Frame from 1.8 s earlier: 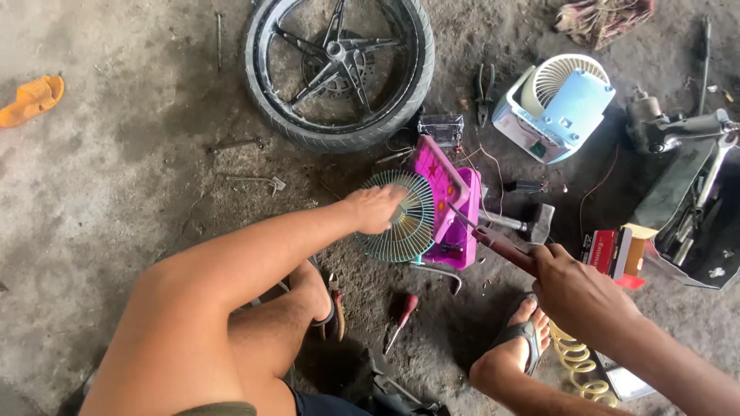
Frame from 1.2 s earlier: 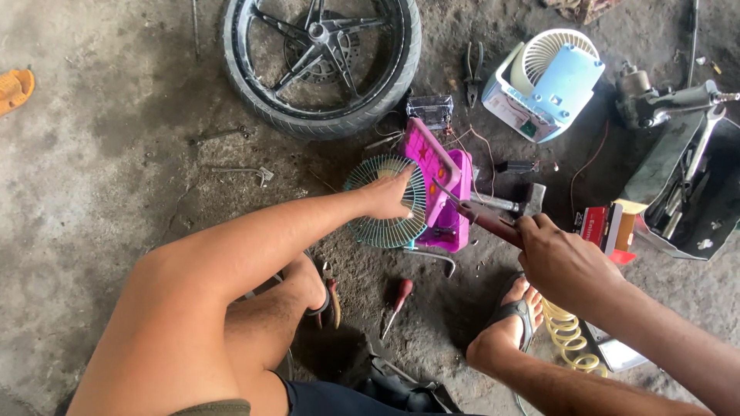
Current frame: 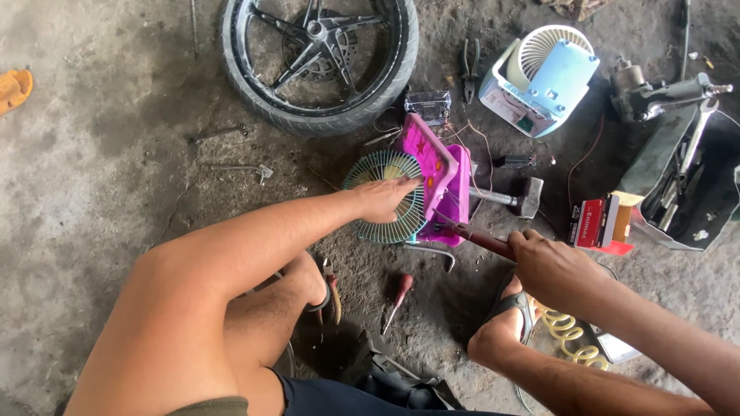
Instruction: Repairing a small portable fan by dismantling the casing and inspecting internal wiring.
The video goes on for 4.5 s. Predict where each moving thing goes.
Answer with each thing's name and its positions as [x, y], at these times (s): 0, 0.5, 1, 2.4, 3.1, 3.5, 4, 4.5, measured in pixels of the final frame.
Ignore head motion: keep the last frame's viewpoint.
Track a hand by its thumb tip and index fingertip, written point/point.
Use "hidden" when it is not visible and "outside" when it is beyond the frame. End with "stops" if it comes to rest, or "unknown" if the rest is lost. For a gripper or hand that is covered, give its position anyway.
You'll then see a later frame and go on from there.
red-handled air blow gun: [489, 242] [506, 228] [498, 217] [520, 229] [492, 253] [507, 217] [477, 238] [443, 218]
yellow coiled air hose: [571, 339] [583, 335] [594, 343] [593, 338] [591, 342] [597, 342] [592, 346] [561, 327]
left hand: [392, 214]/[419, 179] [395, 214]/[422, 178] [399, 212]/[425, 179] [399, 211]/[422, 173] [400, 210]/[422, 174] [399, 213]/[420, 176] [366, 196]/[393, 178] [353, 185]/[379, 170]
right hand: [527, 268]/[525, 255] [546, 259]/[542, 242] [527, 247]/[532, 232] [560, 254]/[557, 243] [525, 277]/[521, 266] [542, 248]/[541, 232] [511, 264]/[510, 252] [470, 245]/[472, 234]

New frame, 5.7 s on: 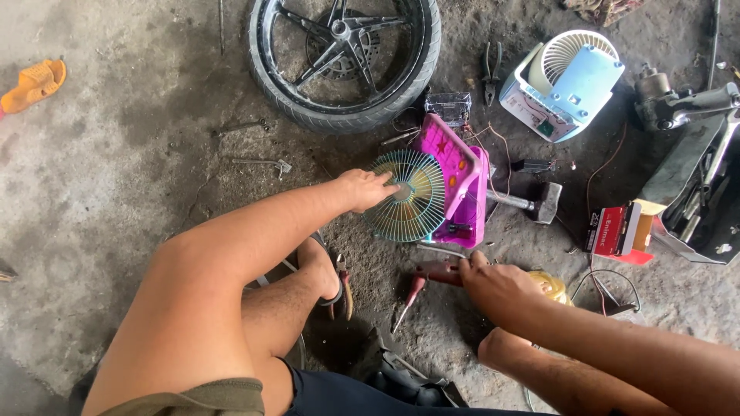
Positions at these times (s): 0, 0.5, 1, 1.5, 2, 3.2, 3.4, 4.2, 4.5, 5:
red-handled air blow gun: [444, 272] [438, 271] [470, 251] [434, 248] [519, 267] [566, 329] [572, 315] [572, 315] [572, 315] hidden
small fan with teal grille and pink base: [430, 194] [431, 196] [431, 199] [428, 196] [432, 202] [446, 187] stops
yellow coiled air hose: [548, 290] [543, 291] [572, 283] [539, 273] [587, 344] [598, 357] [610, 291] stops
thin fan power wires: [501, 139] [501, 139] [501, 139] [501, 139] [501, 139] [501, 157] [493, 158] [495, 158] [497, 162] [501, 162]
left hand: [359, 203]/[396, 185] [357, 197]/[394, 185] [351, 208]/[377, 185] [350, 212]/[376, 186] [357, 206]/[381, 184] [430, 124]/[434, 124] [436, 117]/[440, 115] [433, 115]/[444, 111] [434, 123]/[445, 114] [430, 127]/[441, 113]
right hand: [483, 280]/[476, 273] [478, 280]/[469, 256] [510, 265]/[504, 248] [478, 256]/[465, 246] [560, 287]/[545, 271] [570, 317]/[574, 312] [571, 220]/[575, 217] [448, 121]/[449, 128] [445, 125]/[446, 126] [441, 127]/[447, 125]

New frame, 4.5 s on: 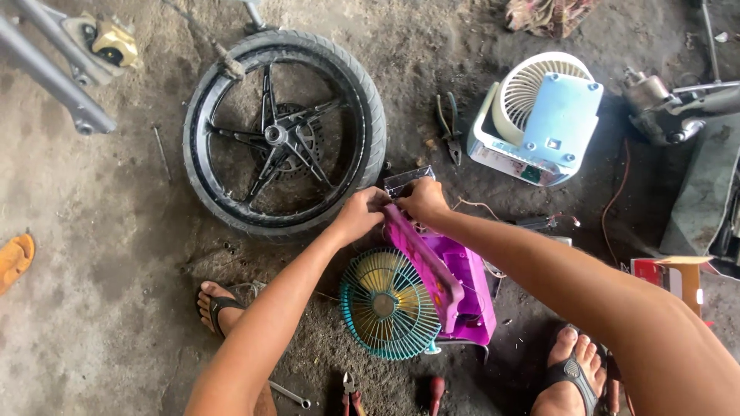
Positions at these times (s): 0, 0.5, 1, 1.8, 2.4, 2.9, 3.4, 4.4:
thin fan power wires: [481, 207] [474, 203] [479, 241] [491, 249] stops
right hand: [399, 206]/[402, 203] [397, 204]/[406, 196] stops

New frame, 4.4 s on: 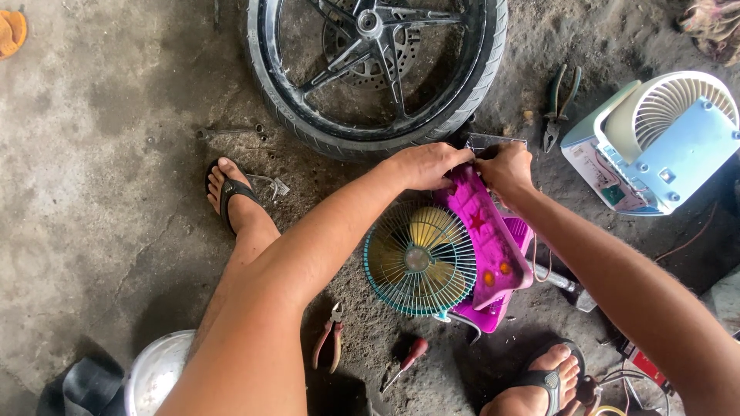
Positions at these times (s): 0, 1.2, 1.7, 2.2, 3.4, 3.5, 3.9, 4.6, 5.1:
left hand: [450, 184]/[468, 162] [452, 184]/[469, 161] [451, 182]/[468, 161] [448, 174]/[468, 160] [446, 170]/[464, 159] [447, 171]/[464, 159] [448, 171]/[466, 159] [448, 165]/[467, 158] [447, 162]/[467, 159]

